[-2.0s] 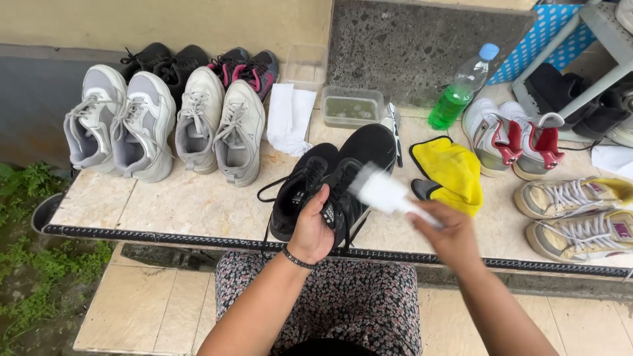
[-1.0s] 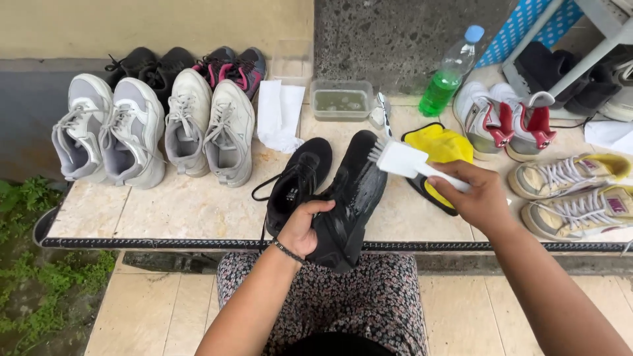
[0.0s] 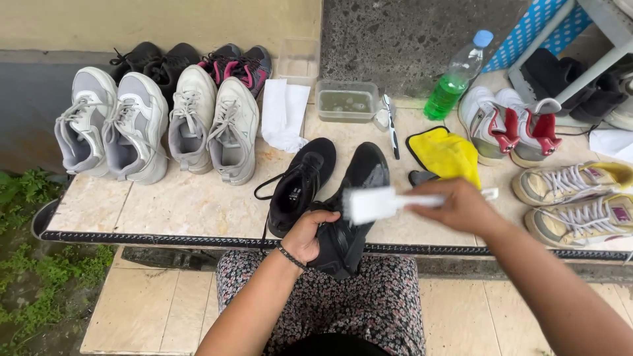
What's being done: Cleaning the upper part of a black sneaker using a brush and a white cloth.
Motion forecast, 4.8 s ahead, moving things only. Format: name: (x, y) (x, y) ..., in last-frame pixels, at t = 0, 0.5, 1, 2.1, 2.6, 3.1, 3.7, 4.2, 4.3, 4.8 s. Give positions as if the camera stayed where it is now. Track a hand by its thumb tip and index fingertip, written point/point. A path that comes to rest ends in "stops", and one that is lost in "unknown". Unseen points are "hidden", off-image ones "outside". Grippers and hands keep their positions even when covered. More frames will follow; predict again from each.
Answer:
black sneaker: (350, 210) (350, 213) (347, 206) (342, 201) (343, 201) (343, 200) (347, 181) (350, 200) (347, 200) (343, 199)
white cleaning brush: (398, 202) (415, 163) (416, 160) (404, 180) (422, 145) (394, 192) (402, 217) (397, 203) (400, 191) (383, 207)
left hand: (339, 218)/(344, 212) (338, 219)/(342, 214) (323, 206)/(333, 212) (329, 196)/(335, 193) (337, 223)/(335, 211) (331, 229)/(334, 213) (344, 220)/(344, 197) (338, 230)/(338, 216) stops
right hand: (409, 210)/(403, 196) (423, 174)/(420, 161) (422, 168)/(423, 155) (403, 187)/(408, 177) (416, 147)/(428, 140) (391, 200)/(397, 191) (400, 223)/(404, 212) (391, 206)/(401, 196) (395, 192)/(405, 183) (378, 212)/(385, 200)

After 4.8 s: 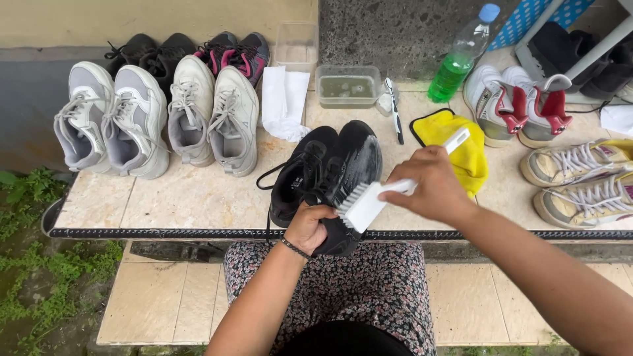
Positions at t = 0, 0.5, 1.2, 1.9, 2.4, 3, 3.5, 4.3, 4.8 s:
black sneaker: (346, 186) (349, 189) (342, 190) (339, 193) (339, 195) (356, 202) (367, 197) (354, 190) (352, 192)
white cleaning brush: (387, 192) (414, 142) (390, 199) (387, 204) (420, 131) (444, 114) (444, 130) (391, 174) (389, 168)
left hand: (341, 216)/(339, 200) (335, 221)/(335, 209) (326, 216)/(329, 203) (329, 214)/(331, 204) (324, 216)/(327, 206) (345, 227)/(344, 218) (363, 228)/(360, 224) (365, 220)/(365, 203) (356, 212)/(356, 203)
right hand: (382, 197)/(388, 185) (412, 145)/(425, 133) (387, 202)/(394, 191) (382, 209)/(390, 197) (416, 136)/(429, 124) (435, 119)/(450, 111) (432, 132)/(450, 126) (385, 179)/(393, 171) (381, 173)/(390, 166)

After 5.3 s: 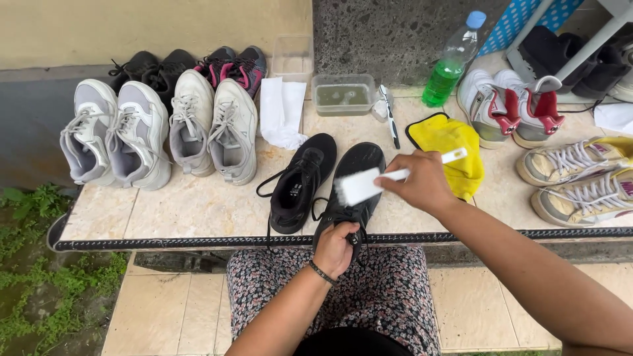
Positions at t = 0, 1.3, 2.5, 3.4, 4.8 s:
black sneaker: (351, 198) (345, 208) (342, 209) (346, 209) (360, 206)
white cleaning brush: (385, 178) (400, 180) (396, 182) (423, 176) (420, 165)
left hand: (358, 227)/(356, 216) (376, 214)/(377, 219) (363, 234)/(360, 248) (381, 259)/(367, 239) (345, 245)/(328, 208)
right hand: (380, 182)/(388, 175) (394, 183)/(399, 177) (390, 187)/(395, 181) (418, 177)/(427, 180) (412, 168)/(419, 162)

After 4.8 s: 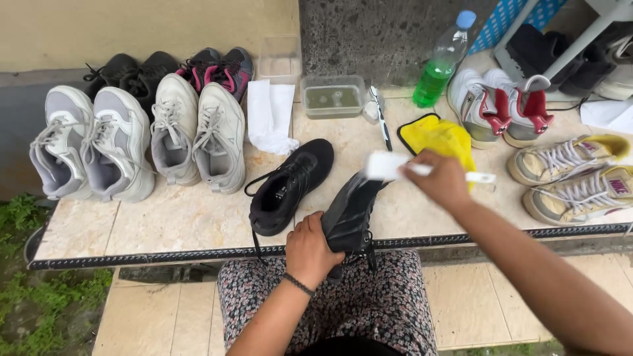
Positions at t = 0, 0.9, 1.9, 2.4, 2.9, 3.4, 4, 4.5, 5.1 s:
black sneaker: (352, 213) (348, 214) (349, 216) (350, 213) (344, 212) (344, 211) (343, 215) (335, 204) (339, 211)
white cleaning brush: (411, 169) (404, 165) (400, 146) (419, 140) (411, 160) (410, 158) (380, 190) (424, 148) (385, 181)
left hand: (338, 254)/(319, 216) (339, 247)/(314, 214) (342, 247)/(312, 216) (341, 248)/(312, 212) (335, 247)/(307, 209) (335, 245)/(308, 209) (332, 249)/(305, 210) (319, 244)/(301, 203) (321, 247)/(308, 211)
right hand: (404, 173)/(410, 167) (395, 168)/(404, 161) (391, 152)/(400, 143) (408, 146)/(418, 139) (401, 161)/(410, 156) (402, 161)/(410, 157) (375, 196)/(380, 190) (421, 151)/(429, 153) (381, 187)/(387, 180)

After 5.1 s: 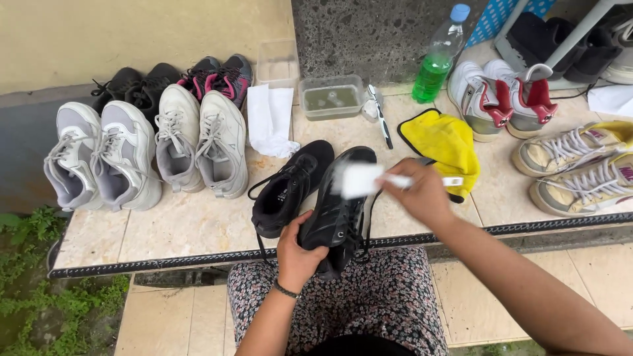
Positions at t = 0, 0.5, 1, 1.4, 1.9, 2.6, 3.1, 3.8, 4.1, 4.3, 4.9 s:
black sneaker: (339, 210) (343, 209) (345, 208) (340, 202) (328, 200) (336, 206) (338, 209) (344, 211) (342, 214) (345, 212) (333, 187)
white cleaning brush: (384, 179) (366, 203) (363, 200) (366, 198) (410, 153) (388, 180) (406, 158) (366, 206) (426, 154) (373, 206) (408, 181)
left hand: (323, 246)/(309, 210) (325, 243)/(311, 215) (324, 239)/(311, 214) (321, 237)/(309, 211) (312, 240)/(303, 209) (321, 245)/(313, 210) (321, 245)/(311, 208) (323, 242)/(306, 212) (315, 246)/(299, 225) (319, 244)/(306, 221) (326, 227)/(311, 205)
right hand: (379, 185)/(386, 178) (358, 205)/(364, 198) (359, 203)/(363, 197) (360, 200)/(366, 191) (414, 160)/(413, 158) (379, 188)/(391, 177) (397, 162)/(410, 156) (356, 212)/(365, 199) (416, 154)/(428, 151) (366, 211)/(374, 198) (404, 186)/(398, 181)

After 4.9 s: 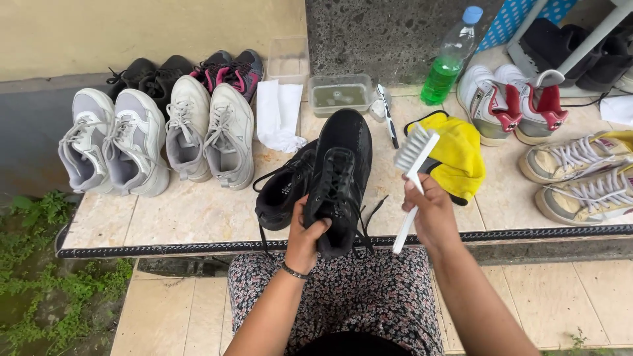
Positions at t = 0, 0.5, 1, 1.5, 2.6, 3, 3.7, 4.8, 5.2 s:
black sneaker: (339, 181) (351, 177) (351, 182) (313, 163) (337, 170) (323, 159) (326, 158) (284, 148) (297, 163)
white cleaning brush: (413, 178) (394, 191) (403, 182) (370, 223) (386, 181) (396, 180) (371, 195) (376, 220) (354, 215)
left hand: (330, 220)/(316, 198) (354, 220)/(332, 187) (334, 202)/(329, 176) (308, 184)/(288, 159) (337, 204)/(308, 160) (319, 194)/(291, 150) (334, 191)/(298, 148) (274, 167)/(242, 146) (291, 175)/(289, 158)
right hand: (409, 183)/(404, 178) (366, 196)/(376, 185) (382, 189)/(387, 192) (374, 231)/(371, 198) (394, 190)/(390, 164) (406, 189)/(400, 163) (376, 206)/(365, 191) (379, 234)/(371, 214) (357, 231)/(360, 207)

